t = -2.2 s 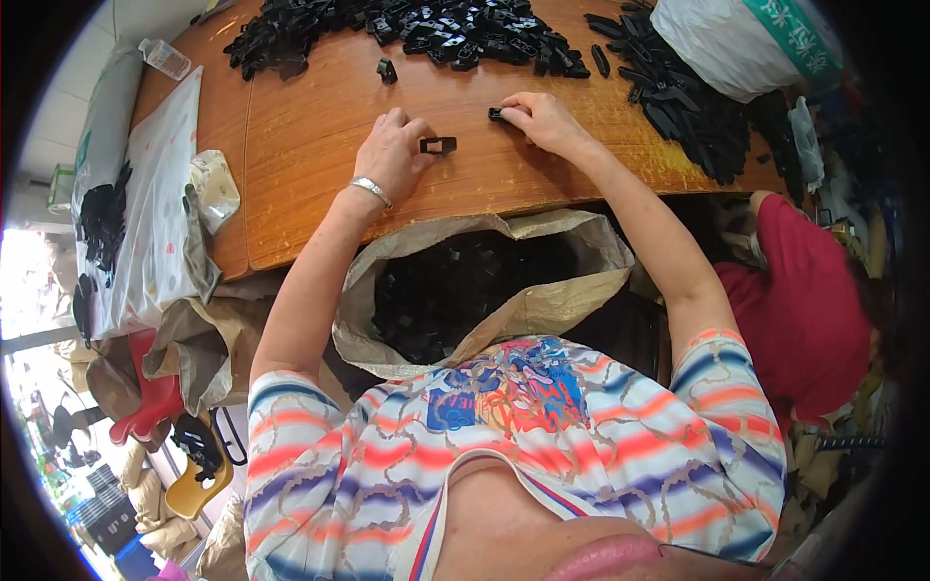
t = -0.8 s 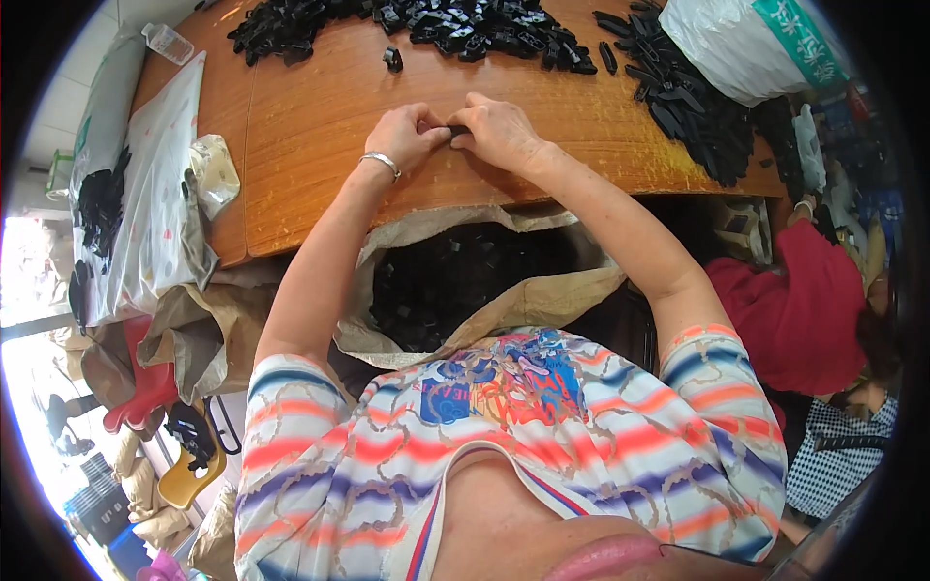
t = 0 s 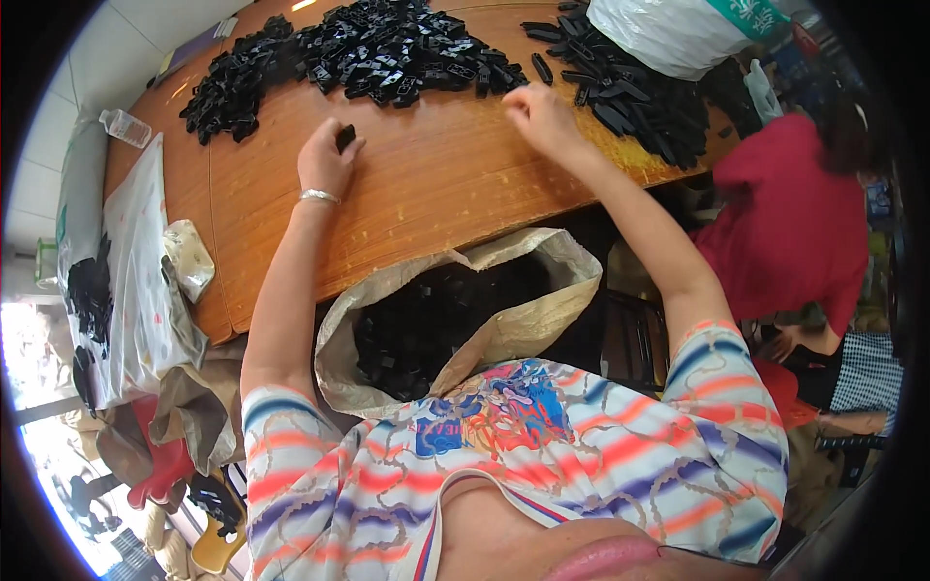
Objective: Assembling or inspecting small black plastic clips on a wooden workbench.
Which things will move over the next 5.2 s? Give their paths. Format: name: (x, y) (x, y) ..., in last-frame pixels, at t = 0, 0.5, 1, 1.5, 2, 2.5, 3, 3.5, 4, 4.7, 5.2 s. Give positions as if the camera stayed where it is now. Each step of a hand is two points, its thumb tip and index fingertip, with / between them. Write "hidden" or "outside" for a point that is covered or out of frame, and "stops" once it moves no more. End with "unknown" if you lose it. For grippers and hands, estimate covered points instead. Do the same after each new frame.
black plastic clip frame: (344, 138) (396, 173) (387, 175) (385, 176) (388, 176) (441, 302) hidden hidden hidden hidden hidden
black plastic clip lever: hidden (494, 90) (469, 153) (400, 163) (396, 171) (451, 296) hidden hidden hidden hidden hidden
large pile of black clip parts: (400, 52) (400, 52) (400, 52) (400, 52) (400, 52) (400, 52) (400, 52) (393, 45) (401, 51) (410, 68) (407, 77)
left hand: (361, 139)/(342, 133) (397, 185)/(393, 171) (384, 185)/(372, 169) (386, 184)/(375, 171) (380, 172)/(373, 172) (368, 139)/(365, 119) (383, 116)/(389, 101) (357, 77)/(340, 59) (337, 50)/(328, 32) (369, 68)/(364, 42) (327, 133)/(323, 122)
right hand: (509, 108)/(509, 99) (496, 98)/(500, 81) (472, 148)/(472, 123) (406, 166)/(400, 152) (403, 180)/(393, 166) (466, 304)/(453, 285) (430, 116)/(425, 101) (411, 109)/(402, 80) (441, 123)/(424, 94) stops

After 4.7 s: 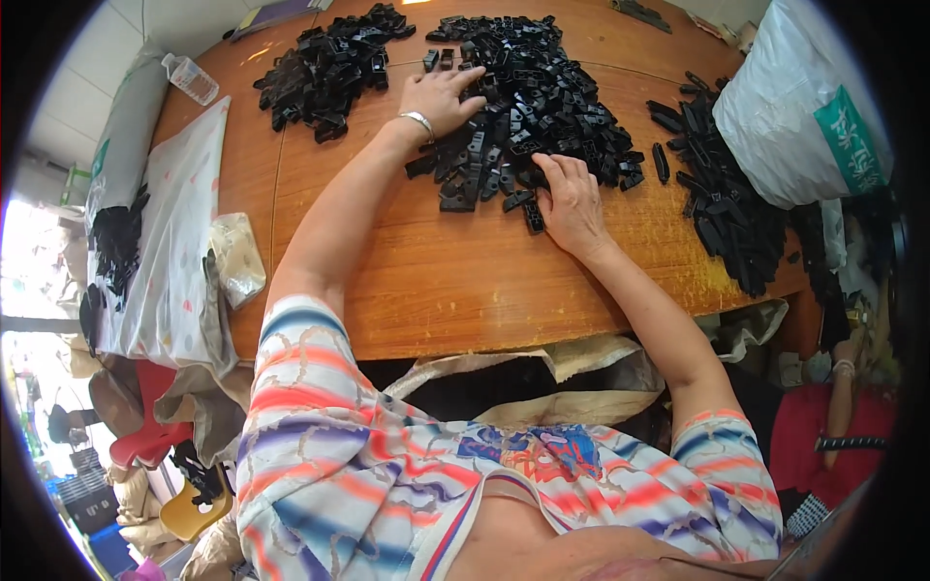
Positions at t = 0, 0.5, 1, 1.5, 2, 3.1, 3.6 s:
small pile of black clip frames: (323, 76) (323, 76) (323, 76) (337, 75) (346, 92) (377, 242) (377, 242)
black plastic clip lever: hidden hidden hidden hidden hidden (548, 201) (568, 225)
left hand: (481, 98)/(481, 66) (424, 164)/(421, 148) (396, 227)/(395, 208) (280, 71)/(261, 60) (306, 55)/(301, 61) (402, 243)/(395, 230) (421, 254)/(413, 225)
right hand: (545, 189)/(538, 154) (544, 181)/(538, 151) (540, 181)/(533, 155) (554, 205)/(540, 171) (561, 208)/(540, 173) (549, 206)/(545, 188) (572, 240)/(572, 215)

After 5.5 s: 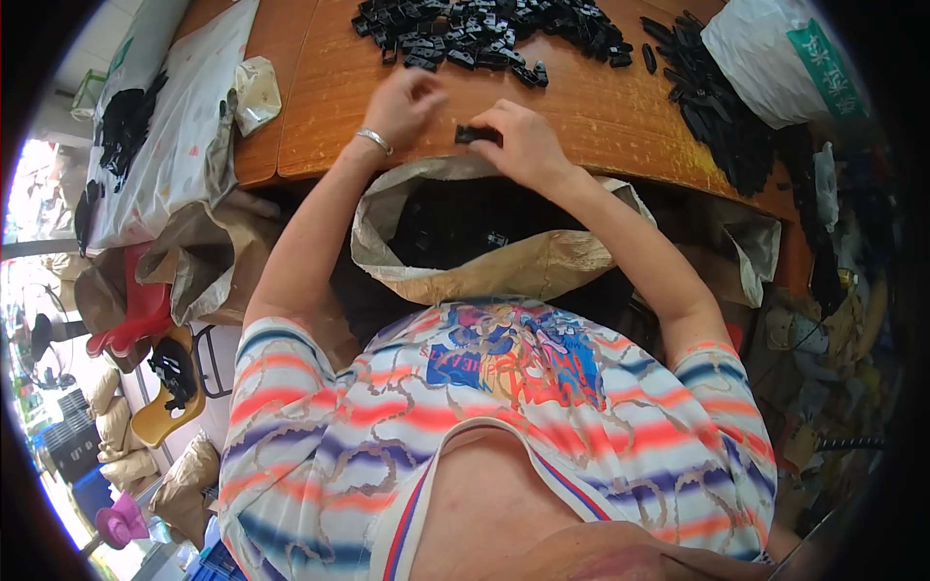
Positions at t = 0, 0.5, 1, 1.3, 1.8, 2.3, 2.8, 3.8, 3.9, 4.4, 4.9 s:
black plastic clip frame: hidden (430, 72) (448, 104) (444, 105) (454, 112) hidden hidden hidden hidden hidden hidden
black plastic clip lever: hidden (522, 76) (497, 91) (458, 99) (465, 109) hidden hidden hidden hidden hidden hidden
black plastic clip frame: hidden hidden hidden hidden hidden (426, 63) (462, 111) (447, 110) (454, 116) (472, 210) hidden
black plastic clip lever: hidden hidden hidden (540, 91) (540, 91) (540, 91) (534, 96) (466, 105) (464, 110) (481, 206) hidden
black plastic clip frame: hidden hidden hidden hidden hidden hidden (420, 61) (420, 61) (420, 61) (423, 62) (442, 88)
left hand: (442, 99)/(436, 84) (427, 76)/(418, 63) (445, 113)/(442, 97) (442, 115)/(434, 99) (448, 107)/(435, 105) (426, 68)/(425, 54) (464, 123)/(454, 104) (454, 114)/(446, 103) (450, 104)/(441, 103) (424, 69)/(416, 49) (443, 94)/(440, 80)
right hand: (474, 148)/(472, 125) (517, 84)/(523, 72) (498, 95)/(502, 78) (455, 105)/(457, 90) (460, 117)/(458, 101) (492, 191)/(493, 176) (540, 93)/(532, 84) (468, 111)/(474, 103) (467, 116)/(475, 108) (479, 221)/(475, 199) (500, 68)/(497, 60)

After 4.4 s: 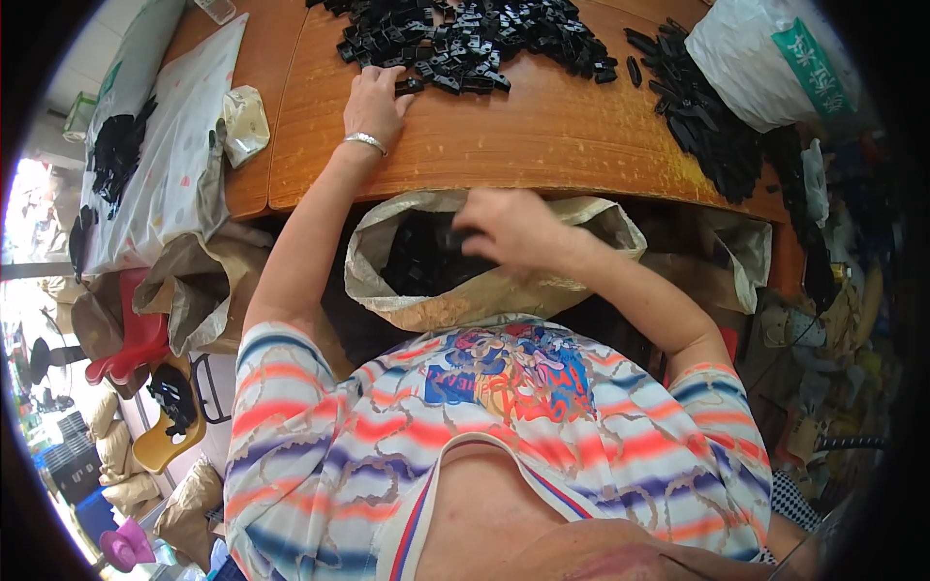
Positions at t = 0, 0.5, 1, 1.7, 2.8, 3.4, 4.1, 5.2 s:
black plastic clip frame: (408, 87) (428, 113) (439, 127) (452, 131) (451, 134) hidden hidden hidden
black plastic clip lever: hidden hidden hidden (500, 81) (461, 130) hidden hidden hidden
black plastic clip frame: hidden hidden hidden hidden hidden (441, 89) (452, 116) (458, 116)
left hand: (409, 94)/(401, 74) (430, 119)/(426, 105) (434, 137)/(435, 111) (441, 140)/(440, 121) (441, 131)/(433, 125) (434, 96)/(440, 79) (444, 121)/(438, 117) (453, 111)/(443, 110)
right hand: (470, 247)/(465, 225) (485, 90)/(482, 81) (512, 80)/(514, 69) (505, 85)/(505, 76) (457, 137)/(454, 121) (459, 251)/(455, 233) (469, 118)/(468, 101) (460, 124)/(461, 108)

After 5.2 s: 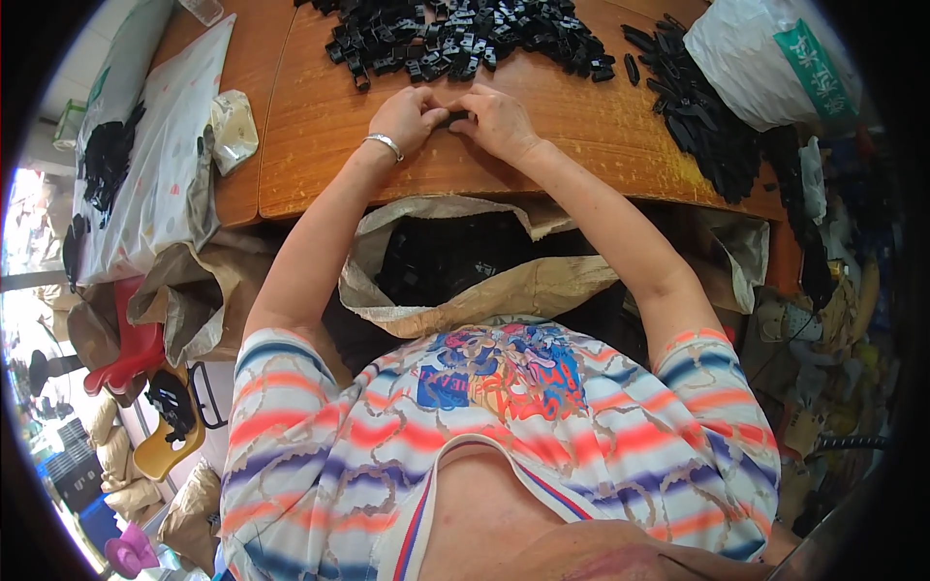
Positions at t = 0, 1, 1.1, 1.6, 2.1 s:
black plastic clip frame: hidden (446, 84) (446, 86) (424, 93) (437, 136)
black plastic clip lever: hidden (473, 69) (472, 67) (498, 84) (500, 94)
left hand: (445, 112)/(434, 110) (433, 88)/(444, 71) (438, 91)/(443, 75) (436, 102)/(429, 79) (437, 146)/(437, 119)
right hand: (453, 125)/(453, 109) (470, 71)/(469, 60) (473, 72)/(472, 62) (512, 85)/(508, 76) (502, 95)/(506, 82)

